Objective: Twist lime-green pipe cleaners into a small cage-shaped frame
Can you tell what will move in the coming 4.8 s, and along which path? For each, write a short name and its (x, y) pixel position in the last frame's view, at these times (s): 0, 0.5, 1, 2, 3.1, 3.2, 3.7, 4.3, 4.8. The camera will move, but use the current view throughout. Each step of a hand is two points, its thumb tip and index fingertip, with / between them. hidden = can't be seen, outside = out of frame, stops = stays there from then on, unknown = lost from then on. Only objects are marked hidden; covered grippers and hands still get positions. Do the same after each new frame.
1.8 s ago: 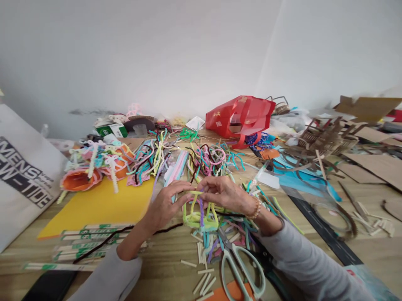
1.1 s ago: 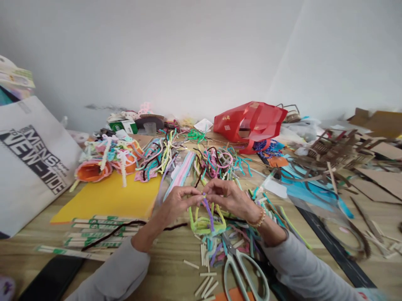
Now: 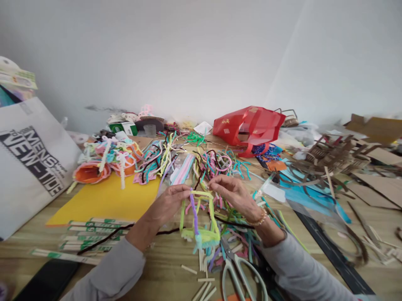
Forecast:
lime-green and purple pipe cleaner cage frame: (199, 220) (193, 222) (197, 223) (203, 227) (203, 227) (203, 226) (203, 225) (201, 226) (201, 229)
left hand: (192, 195)/(192, 193) (185, 191)/(185, 190) (187, 196)/(188, 193) (195, 199)/(197, 200) (199, 204)/(199, 212) (201, 204)/(199, 214) (201, 203)/(195, 218) (199, 202)/(197, 207) (199, 205)/(198, 208)
right hand: (213, 186)/(210, 190) (207, 204)/(205, 200) (207, 200)/(204, 198) (204, 207)/(202, 205) (205, 204)/(204, 206) (205, 204)/(203, 205) (205, 203)/(200, 203) (209, 194)/(209, 206) (207, 205)/(201, 207)

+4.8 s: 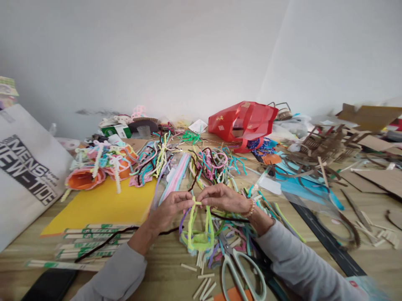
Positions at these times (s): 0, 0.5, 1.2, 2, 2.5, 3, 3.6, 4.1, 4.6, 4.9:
lime-green and purple pipe cleaner cage frame: (197, 227) (198, 228) (200, 225) (201, 221) (191, 202) (191, 201) (194, 204) (197, 205) (195, 223) (196, 220)
left hand: (195, 204)/(194, 207) (194, 204)/(193, 208) (194, 202)/(194, 206) (195, 199)/(195, 202) (188, 189)/(188, 193) (186, 188)/(186, 194) (191, 192)/(191, 197) (192, 193)/(192, 200) (188, 199)/(188, 197) (187, 197)/(187, 194)
right hand: (202, 204)/(197, 205) (203, 204)/(198, 206) (205, 195)/(203, 205) (198, 202)/(198, 189) (191, 206)/(195, 216) (188, 207)/(195, 211) (191, 201)/(196, 208) (195, 200)/(198, 208) (208, 181)/(203, 189) (203, 191)/(203, 201)

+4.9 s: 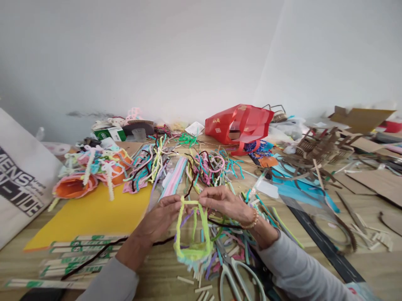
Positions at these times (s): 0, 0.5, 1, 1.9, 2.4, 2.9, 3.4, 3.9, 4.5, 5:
left hand: (183, 206)/(184, 202) (188, 209)/(188, 208) (191, 214)/(192, 216) (184, 207)/(185, 205) (189, 208)/(190, 212) (194, 210)/(194, 217) (194, 210)/(193, 220) (192, 210)/(191, 218) (192, 207)/(189, 218) (189, 203)/(191, 214)
right hand: (200, 201)/(200, 210) (197, 209)/(197, 213) (195, 213)/(197, 218) (200, 201)/(200, 211) (196, 206)/(196, 210) (194, 207)/(194, 207) (195, 208)/(192, 208) (198, 210)/(192, 218) (194, 210)/(195, 214) (196, 205)/(196, 211)

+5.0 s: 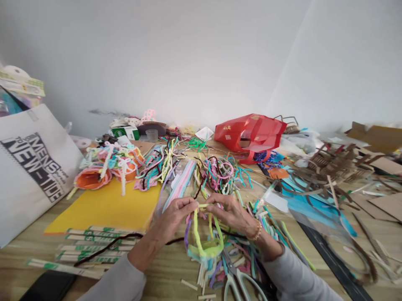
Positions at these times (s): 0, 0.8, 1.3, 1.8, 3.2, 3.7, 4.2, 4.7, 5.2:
lime-green and purple pipe cleaner cage frame: (204, 233) (202, 214) (201, 213) (206, 229) (213, 225) (210, 229) (208, 231) (207, 233) (206, 238)
left hand: (199, 206)/(200, 216) (197, 200)/(195, 208) (194, 200)/(194, 207) (203, 210)/(202, 217) (196, 213)/(200, 218) (201, 212)/(204, 213) (201, 208)/(199, 220) (200, 208)/(198, 219) (203, 213)/(199, 223)
right hand: (207, 209)/(205, 214) (200, 220)/(201, 220) (203, 213)/(206, 224) (203, 216)/(199, 203) (217, 196)/(217, 200) (213, 204)/(214, 207) (211, 205)/(211, 208) (212, 207)/(211, 210) (206, 212)/(200, 208)

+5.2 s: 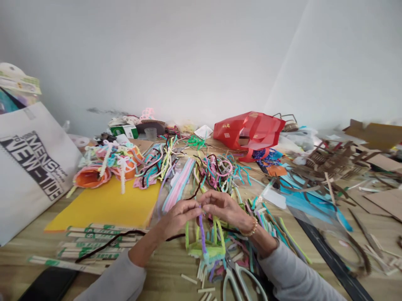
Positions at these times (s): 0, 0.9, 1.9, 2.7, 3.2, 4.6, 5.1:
lime-green and purple pipe cleaner cage frame: (205, 234) (207, 236) (208, 235) (209, 234) (200, 235) (187, 213) (186, 211)
left hand: (202, 210)/(198, 220) (203, 211)/(201, 224) (202, 208)/(201, 226) (203, 208)/(201, 221) (193, 203)/(194, 204) (187, 192)/(189, 197) (184, 190)/(183, 195)
right hand: (205, 209)/(199, 205) (207, 212)/(206, 212) (206, 207)/(206, 208) (206, 208)/(207, 209) (209, 205)/(206, 204) (192, 227)/(193, 221) (195, 227)/(191, 212)

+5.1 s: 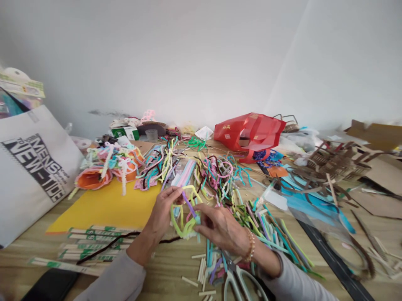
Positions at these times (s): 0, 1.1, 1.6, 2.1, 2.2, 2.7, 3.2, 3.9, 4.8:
lime-green and purple pipe cleaner cage frame: (187, 212) (200, 231) (202, 233) (202, 233) (200, 233) (206, 231) (207, 235) (208, 239) (208, 218)
left hand: (184, 191)/(184, 197) (204, 210)/(203, 215) (202, 212)/(203, 218) (196, 209)/(197, 216) (192, 207)/(195, 212) (201, 211)/(199, 220) (202, 211)/(199, 222) (201, 209)/(195, 222) (193, 197)/(202, 198)
right hand: (196, 228)/(191, 214) (206, 207)/(203, 210) (205, 208)/(204, 211) (214, 192)/(207, 199) (217, 188)/(209, 198) (205, 209)/(200, 209) (205, 209)/(202, 212) (204, 214)/(199, 215) (212, 197)/(212, 201)

